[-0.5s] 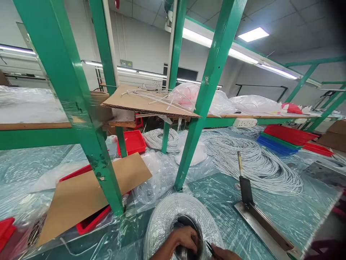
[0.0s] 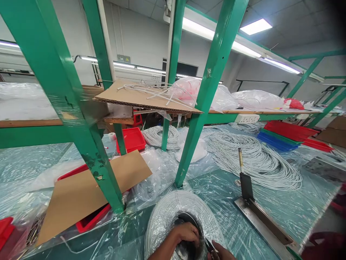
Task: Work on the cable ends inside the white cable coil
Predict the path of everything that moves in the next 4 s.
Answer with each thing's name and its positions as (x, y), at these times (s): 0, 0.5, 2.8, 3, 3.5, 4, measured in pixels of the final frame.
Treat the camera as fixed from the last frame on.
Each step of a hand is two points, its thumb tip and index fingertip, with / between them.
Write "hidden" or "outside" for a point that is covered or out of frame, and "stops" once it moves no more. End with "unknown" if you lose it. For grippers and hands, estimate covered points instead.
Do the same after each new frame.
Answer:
small dark-handled cutters: hidden (209, 251) (213, 250) (214, 249) (215, 240) (207, 233)
left hand: (196, 247)/(197, 244) (196, 247)/(198, 245) (194, 256)/(198, 246) (196, 255)/(196, 248) (199, 250)/(198, 250) unknown

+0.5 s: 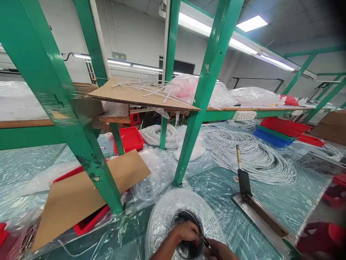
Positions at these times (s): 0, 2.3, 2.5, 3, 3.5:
small dark-handled cutters: (210, 247) (213, 246) (214, 245) (215, 237) (207, 230)
left hand: (196, 244)/(199, 242) (195, 253)/(198, 242) (197, 252)/(197, 245) (200, 247)/(199, 247) unknown
right hand: (206, 237)/(206, 252) (210, 234)/(209, 249) (211, 233)/(210, 248) (218, 234)/(224, 242) (210, 227)/(214, 236)

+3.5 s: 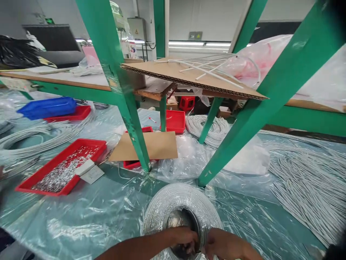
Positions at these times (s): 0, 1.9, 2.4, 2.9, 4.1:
right hand: (209, 251)/outside (202, 251)/outside (195, 252)/outside unknown

